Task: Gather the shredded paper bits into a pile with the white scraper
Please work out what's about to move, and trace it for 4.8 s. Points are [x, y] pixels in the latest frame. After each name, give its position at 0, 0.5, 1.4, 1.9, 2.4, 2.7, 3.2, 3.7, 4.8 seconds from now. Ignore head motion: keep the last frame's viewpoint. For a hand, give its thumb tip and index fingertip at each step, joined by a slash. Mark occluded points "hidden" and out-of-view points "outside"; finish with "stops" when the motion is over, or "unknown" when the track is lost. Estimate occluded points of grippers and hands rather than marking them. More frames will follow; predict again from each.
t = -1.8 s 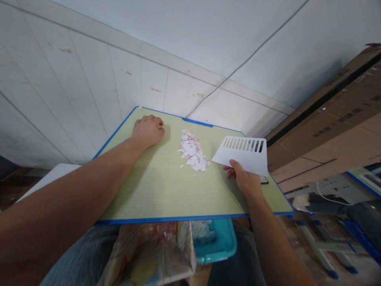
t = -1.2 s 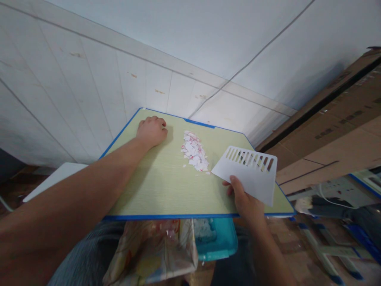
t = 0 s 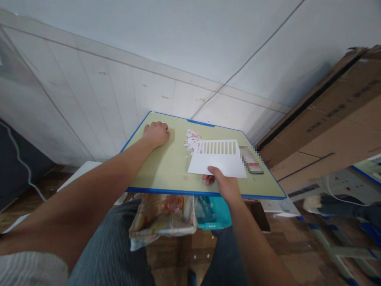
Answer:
white slotted plastic scraper: [217, 158] [216, 159] [213, 164] [228, 153] [209, 144] [217, 149] [230, 161] [229, 164] [236, 152]
left hand: [167, 133]/[166, 131] [160, 143]/[158, 138] stops
right hand: [207, 167]/[206, 177] [206, 169]/[207, 176] [206, 176]/[207, 179] [217, 158]/[217, 161] [201, 153]/[201, 157] [207, 158]/[208, 162] [223, 172]/[226, 174] [226, 174]/[229, 176] [225, 158]/[226, 160]

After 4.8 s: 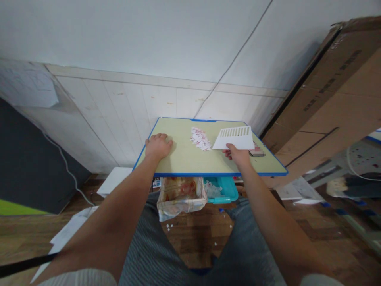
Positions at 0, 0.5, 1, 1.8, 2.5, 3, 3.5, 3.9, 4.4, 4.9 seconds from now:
white slotted plastic scraper: [235, 138] [233, 139] [228, 142] [229, 143] [226, 147] [226, 148] [226, 149] [235, 139] [232, 138] [229, 139]
right hand: [226, 144]/[227, 146] [225, 146]/[226, 148] [223, 150]/[226, 153] [225, 150]/[226, 152] [225, 154]/[227, 150] [225, 155]/[226, 151] [226, 154]/[227, 151] [225, 145]/[228, 148] [222, 146]/[224, 149] [221, 146]/[224, 150]

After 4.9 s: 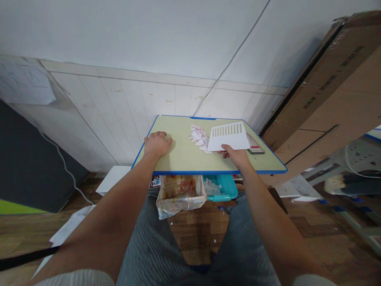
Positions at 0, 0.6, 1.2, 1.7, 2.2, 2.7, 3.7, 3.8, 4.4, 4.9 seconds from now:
white slotted plastic scraper: [228, 137] [217, 131] [233, 138] [233, 143] [238, 142] [234, 144] [233, 144] [235, 142] [228, 140] [235, 150]
left hand: [169, 138]/[166, 135] [169, 139]/[166, 136] [169, 139]/[166, 137] [169, 140]/[166, 137] [168, 140]/[165, 137] [168, 140]/[165, 136] [167, 140]/[166, 137] [168, 138]/[167, 135] [210, 136]/[212, 131] [173, 129]/[174, 125]
right hand: [220, 144]/[223, 148] [211, 137]/[212, 139] [223, 144]/[224, 150] [225, 149]/[224, 157] [227, 147]/[228, 149] [223, 149]/[225, 157] [224, 150]/[225, 157] [222, 148]/[223, 157] [230, 150]/[230, 146] [233, 156]/[232, 154]

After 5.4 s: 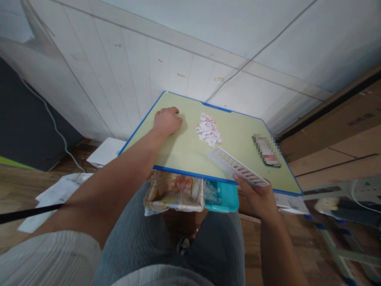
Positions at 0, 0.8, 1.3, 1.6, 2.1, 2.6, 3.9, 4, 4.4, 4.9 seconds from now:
white slotted plastic scraper: [235, 168] [255, 153] [247, 160] [239, 169] [232, 181] [239, 151] [248, 167] [253, 170] [264, 176] [247, 158]
right hand: [233, 175]/[229, 171] [249, 159]/[249, 154] [243, 165]/[241, 164] [235, 174]/[231, 171] [230, 183]/[227, 179] [236, 158]/[236, 159] [247, 173]/[244, 172] [250, 175]/[246, 174] [259, 181]/[255, 172] [244, 165]/[245, 164]

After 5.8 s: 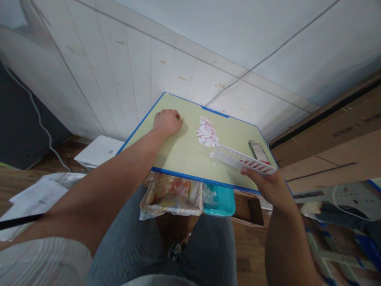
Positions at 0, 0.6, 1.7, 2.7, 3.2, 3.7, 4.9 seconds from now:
white slotted plastic scraper: [240, 160] [245, 161] [265, 179] [248, 168] [258, 166] [248, 157] [238, 161]
right hand: [241, 169]/[239, 168] [243, 168]/[243, 168] [259, 185]/[258, 180] [245, 175]/[246, 169] [254, 174]/[254, 167] [245, 164]/[247, 164] [239, 166]/[238, 165]

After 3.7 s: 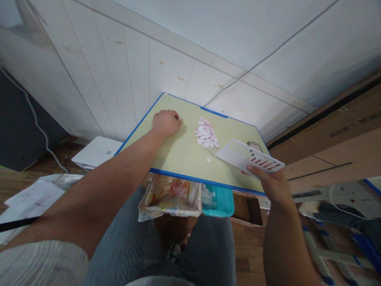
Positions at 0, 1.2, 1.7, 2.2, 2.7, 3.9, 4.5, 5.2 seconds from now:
white slotted plastic scraper: [246, 157] [237, 161] [245, 165] [262, 187] [250, 165] [232, 173] [236, 173] [239, 177]
right hand: [244, 165]/[246, 164] [238, 166]/[237, 166] [245, 173]/[243, 171] [257, 189]/[255, 189] [246, 173]/[245, 173] [229, 178]/[226, 176] [234, 179]/[230, 177] [235, 185]/[231, 178]

